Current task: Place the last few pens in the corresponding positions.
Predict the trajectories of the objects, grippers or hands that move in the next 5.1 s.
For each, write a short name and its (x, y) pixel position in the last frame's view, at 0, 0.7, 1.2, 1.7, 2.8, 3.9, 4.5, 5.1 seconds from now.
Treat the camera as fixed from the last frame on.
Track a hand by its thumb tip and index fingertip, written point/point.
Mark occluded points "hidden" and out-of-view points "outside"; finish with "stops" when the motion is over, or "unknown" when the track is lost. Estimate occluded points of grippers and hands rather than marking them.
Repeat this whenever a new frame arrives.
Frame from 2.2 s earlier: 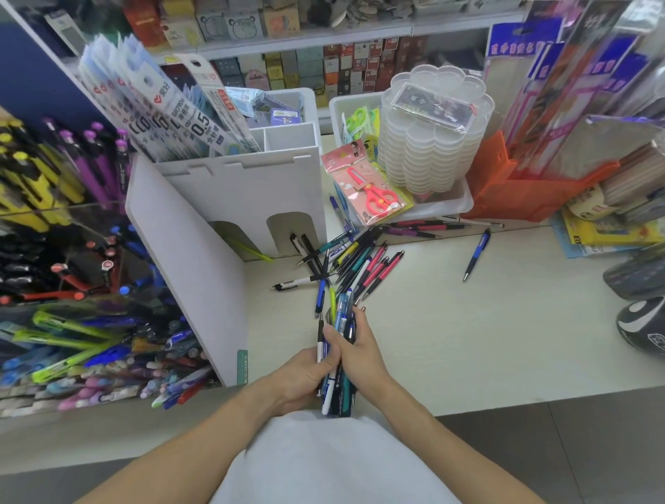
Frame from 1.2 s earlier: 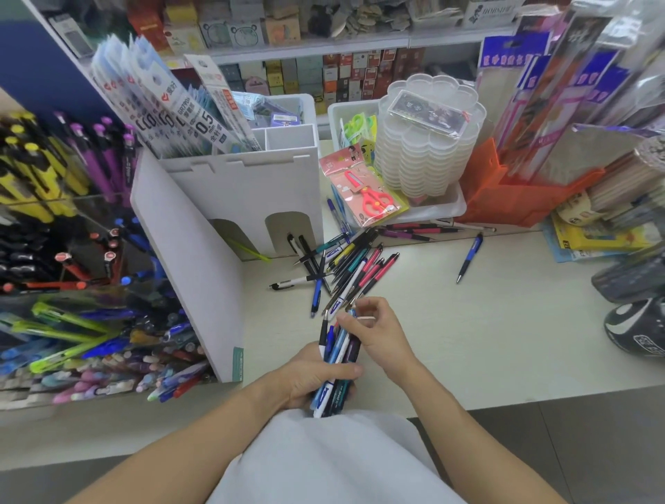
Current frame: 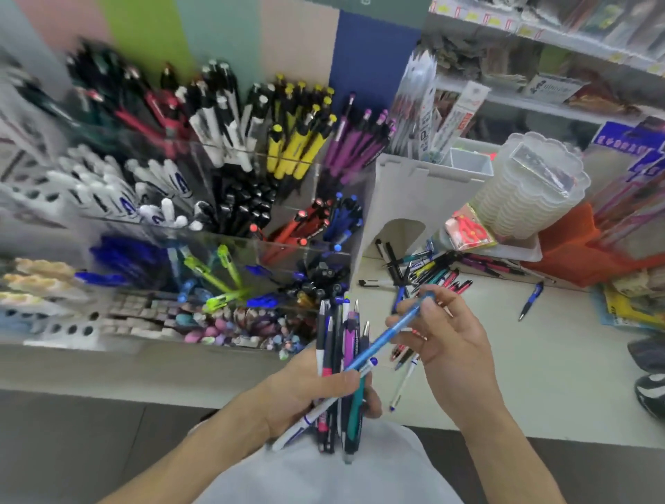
bunch of assorted pens: (339, 379) (102, 348) (96, 338) (161, 382) (180, 354) (158, 338) (115, 332) (90, 319)
light blue pen: (387, 336) (169, 261) (163, 259) hidden hidden hidden hidden hidden
pair of white pens with blue tips: hidden hidden hidden (140, 409) (172, 375) (192, 372) (206, 314) (158, 209)
lime green pen: hidden hidden hidden hidden hidden (163, 263) (108, 262) (63, 248)
left hand: (378, 376)/(375, 369) (135, 333)/(148, 325) (125, 315)/(147, 319) (186, 368)/(214, 355) (181, 294)/(228, 335) (196, 343)/(202, 310) (161, 326)/(164, 303) (116, 300)/(137, 281)
right hand: (427, 300)/(419, 292) (190, 252)/(192, 229) (173, 261)/(184, 255) (163, 299)/(156, 283) (189, 321)/(191, 318) (179, 293)/(198, 278) (221, 261)/(223, 266) (150, 219)/(165, 188)

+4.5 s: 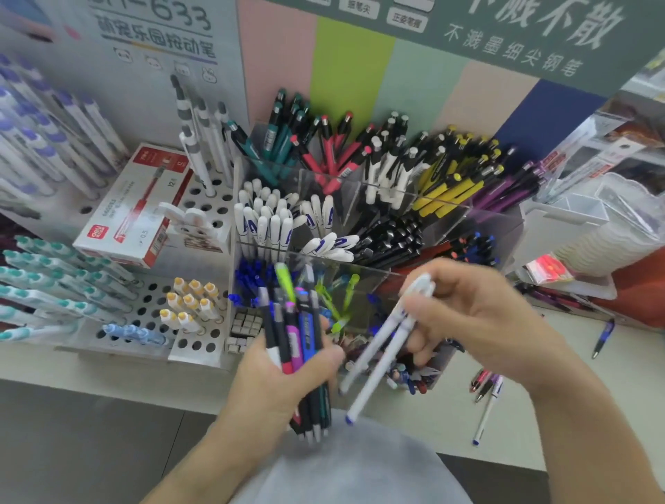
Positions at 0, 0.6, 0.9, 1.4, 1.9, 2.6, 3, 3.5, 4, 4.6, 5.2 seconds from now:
bunch of assorted pens: (297, 358) (274, 345) (296, 364) (355, 411) (403, 415) (472, 465) (494, 461) (467, 424) (463, 416) (418, 385) (338, 316)
pair of white pens with blue tips: (387, 348) (321, 242) (331, 237) (331, 237) hidden hidden hidden hidden hidden hidden hidden
pair of black pens: hidden hidden hidden hidden hidden (492, 485) (522, 460) (556, 442) (521, 439) (498, 472) (466, 255)
lime green pen: (288, 291) (253, 276) (291, 284) (362, 324) (405, 338) (469, 371) (491, 368) (456, 342) (455, 342) (406, 316) (298, 260)
black and white pen: hidden hidden hidden hidden hidden hidden hidden hidden hidden (435, 352) (330, 276)
black and white pen: hidden hidden hidden (325, 410) (368, 410) (438, 450) (465, 447) (442, 401) (442, 404) hidden hidden
blue and black pen: hidden hidden hidden (369, 412) (436, 413) (500, 450) (523, 458) (473, 403) (466, 403) (413, 374) (327, 302)
pink and black pen: hidden hidden hidden (334, 432) (379, 428) (450, 475) (477, 471) (457, 434) (454, 426) (413, 408) (350, 350)
teal and black pen: hidden hidden hidden (381, 429) (445, 447) (511, 487) (535, 482) (490, 448) (482, 439) (444, 424) (370, 335)
left hand: (345, 357)/(333, 332) (308, 330)/(303, 309) (334, 351)/(341, 339) (378, 384)/(398, 375) (418, 381)/(444, 389) (507, 419)/(503, 423) (528, 416)/(526, 418) (515, 423)/(481, 387) (520, 426)/(484, 392) (477, 407)/(458, 384) (374, 291)/(384, 296)
right hand: (407, 299)/(403, 302) (320, 252)/(331, 224) (344, 205)/(361, 191) (369, 364)/(383, 342) (437, 379)/(450, 353) (476, 378)/(468, 363) (516, 372)/(525, 374) (572, 361)/(565, 364) (515, 402)/(509, 412) (464, 434)/(470, 472) (520, 251)/(520, 244)

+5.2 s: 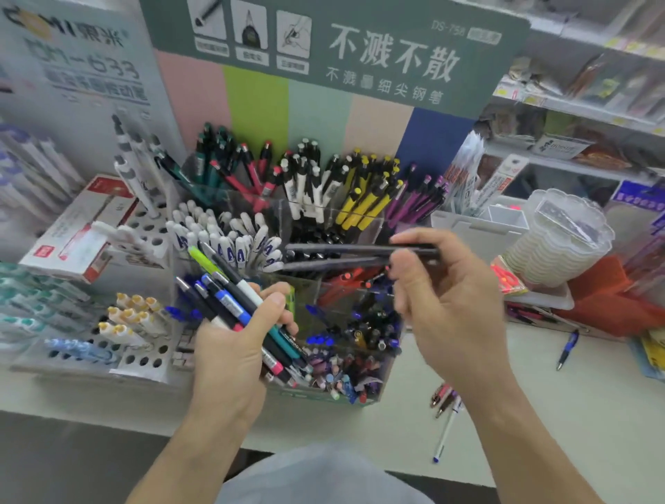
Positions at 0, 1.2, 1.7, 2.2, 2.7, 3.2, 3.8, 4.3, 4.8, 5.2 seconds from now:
bunch of assorted pens: (244, 317) (274, 404) (248, 391) (231, 383) (250, 402) (297, 448) (312, 468) (311, 462) (328, 448) (300, 428)
lime green pen: (209, 267) (378, 307) (286, 328) (300, 305) (284, 332) (300, 328) stops
black and white pen: (237, 281) (329, 345) hidden hidden hidden hidden hidden hidden hidden hidden
black and white pen: hidden hidden hidden hidden (230, 392) (275, 427) (333, 418) (362, 459) (404, 387) (467, 346)
pair of purple pens: hidden hidden hidden hidden hidden (307, 442) (314, 437) (320, 433) (341, 415) (389, 326)
blue and black pen: (233, 304) hidden hidden hidden (248, 385) (298, 420) (302, 424) (306, 427) (323, 419) (298, 400)
pink and black pen: (255, 348) (269, 429) (259, 425) (250, 421) (241, 417) (279, 461) (300, 493) (293, 497) (306, 479) (313, 414)
teal and black pen: (275, 335) (289, 419) (281, 413) (274, 408) (268, 404) (321, 452) (328, 473) (333, 461) (346, 459) hidden
left hand: (285, 296)/(284, 296) (323, 392)/(316, 372) (283, 375)/(277, 372) (265, 375)/(261, 367) (276, 376)/(288, 362) (321, 422)/(345, 422) (335, 410)/(349, 421) (332, 449)/(353, 422) (352, 430)/(364, 438) (339, 413)/(343, 410)
right hand: (400, 251)/(394, 244) (401, 264)/(380, 271) (304, 347)/(300, 331) (300, 300)/(298, 290) (300, 316)/(295, 298) (306, 383)/(298, 349) (361, 359)/(367, 362) (338, 409)/(335, 392) (342, 374)/(346, 372) (430, 295)/(419, 294)

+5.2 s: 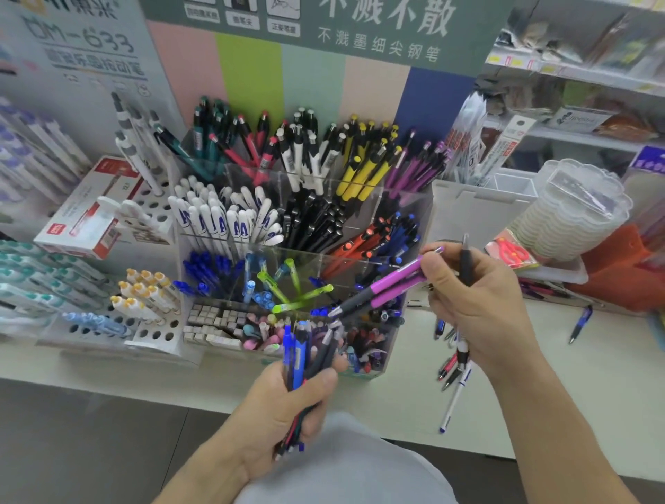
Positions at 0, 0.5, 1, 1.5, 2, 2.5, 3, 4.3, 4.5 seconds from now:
bunch of assorted pens: (301, 390) (303, 294) (304, 246) (319, 244) (299, 210) (250, 231) (264, 265) (303, 345) (309, 337)
black and white pen: (464, 307) (442, 253) (455, 153) (480, 136) (364, 236) (399, 91) (318, 151) hidden hidden
pair of purple pens: (384, 288) (377, 256) (418, 166) (420, 166) (420, 166) hidden hidden hidden hidden
blue and black pen: (299, 364) (303, 280) (299, 230) (313, 224) (296, 191) (241, 201) (252, 227) (453, 213) (415, 235)
pair of translucent blue ballpoint pens: hidden (285, 272) (284, 225) (299, 218) (277, 186) (225, 201) (243, 254) (313, 302) (312, 299)
pink and black pen: (313, 375) (319, 294) (315, 268) (327, 260) (314, 223) (263, 248) (273, 282) (293, 373) (297, 363)
teal and black pen: hidden hidden hidden hidden hidden hidden (284, 259) (322, 344) (324, 339)
left hand: (339, 375)/(344, 374) (357, 296)/(347, 292) (342, 239)/(340, 256) (356, 234)/(354, 248) (348, 209)/(344, 212) (268, 189)/(286, 211) (279, 227)/(311, 214) (332, 318)/(353, 316) (334, 306)/(341, 330)
right hand: (427, 258)/(417, 258) (399, 219)/(384, 226) (425, 145)/(422, 140) (422, 141)/(442, 122) (339, 259)/(327, 242) (405, 77)/(448, 49) (324, 102)/(330, 98) (523, 197)/(523, 195) (441, 216)/(444, 211)

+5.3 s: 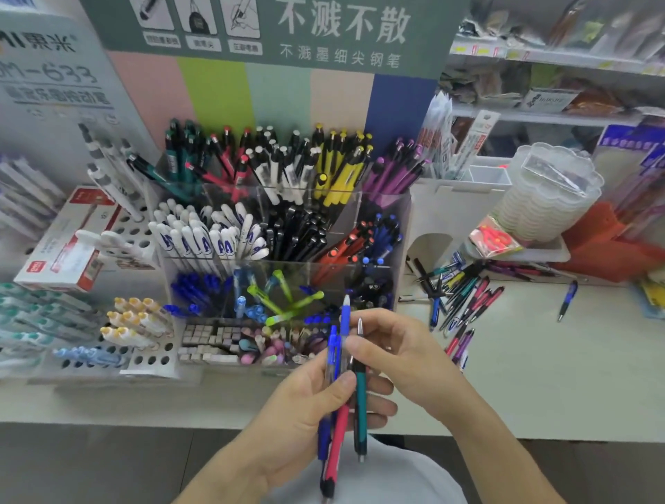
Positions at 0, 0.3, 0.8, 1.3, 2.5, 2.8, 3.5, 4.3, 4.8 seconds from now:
bunch of assorted pens: (341, 400) (348, 420) (305, 398) (271, 343) hidden hidden hidden hidden hidden
pair of translucent blue ballpoint pens: (335, 364) (342, 394) (402, 275) (395, 286) (274, 336) (219, 320) (199, 293) (192, 296) (179, 295)
pink and black pen: (338, 431) (346, 446) (303, 398) (265, 343) (220, 379) (151, 360) (144, 398) (139, 390) (213, 344)
teal and black pen: (361, 400) (365, 421) (320, 376) (275, 332) (233, 370) (168, 351) (152, 385) (147, 370) (232, 342)
left hand: (363, 376)/(376, 348) (373, 399)/(384, 406) (338, 377)/(350, 375) (295, 304)/(312, 326) (261, 362)/(269, 353) (204, 344)/(211, 331) (167, 353)/(197, 331) (162, 353)/(190, 343) (243, 332)/(260, 347)
right hand: (345, 340)/(337, 326) (340, 359)/(352, 352) (435, 259)/(429, 249) (425, 269)/(417, 268) (270, 324)/(272, 315) (220, 316)/(221, 303) (199, 292)/(203, 281) (200, 314)/(200, 287) (263, 316)/(261, 303)

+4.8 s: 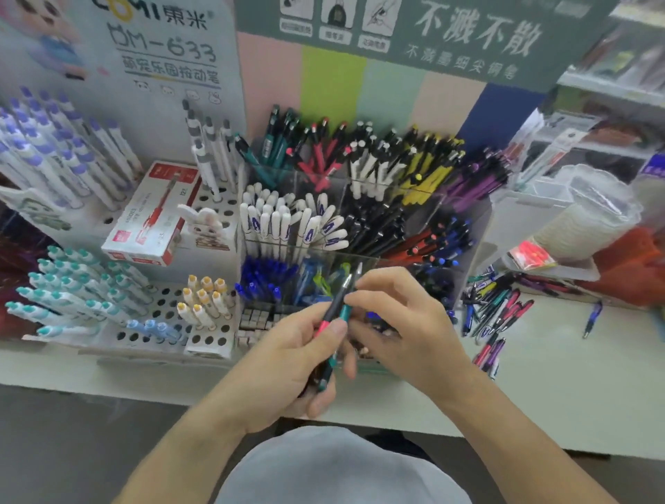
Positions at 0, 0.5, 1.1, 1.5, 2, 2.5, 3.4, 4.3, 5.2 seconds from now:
black and white pen: hidden hidden hidden hidden hidden hidden hidden (237, 496) outside
pink and black pen: (325, 327) (377, 193) (345, 161) (349, 156) (349, 156) hidden hidden hidden hidden
teal and black pen: (341, 327) (547, 214) (548, 209) (572, 196) (498, 145) (290, 144) (285, 178) hidden hidden
left hand: (346, 319)/(362, 334) (360, 210)/(355, 178) (332, 145)/(328, 150) (347, 160)/(337, 156) (316, 174)/(303, 120) (281, 165)/(260, 110) (273, 234)/(273, 225) outside outside
right hand: (351, 306)/(350, 293) (508, 220)/(554, 197) (515, 215)/(568, 185) (569, 189)/(612, 176) (500, 139)/(547, 132) (288, 128)/(300, 119) (309, 241)/(303, 232) (272, 493)/(269, 483) outside

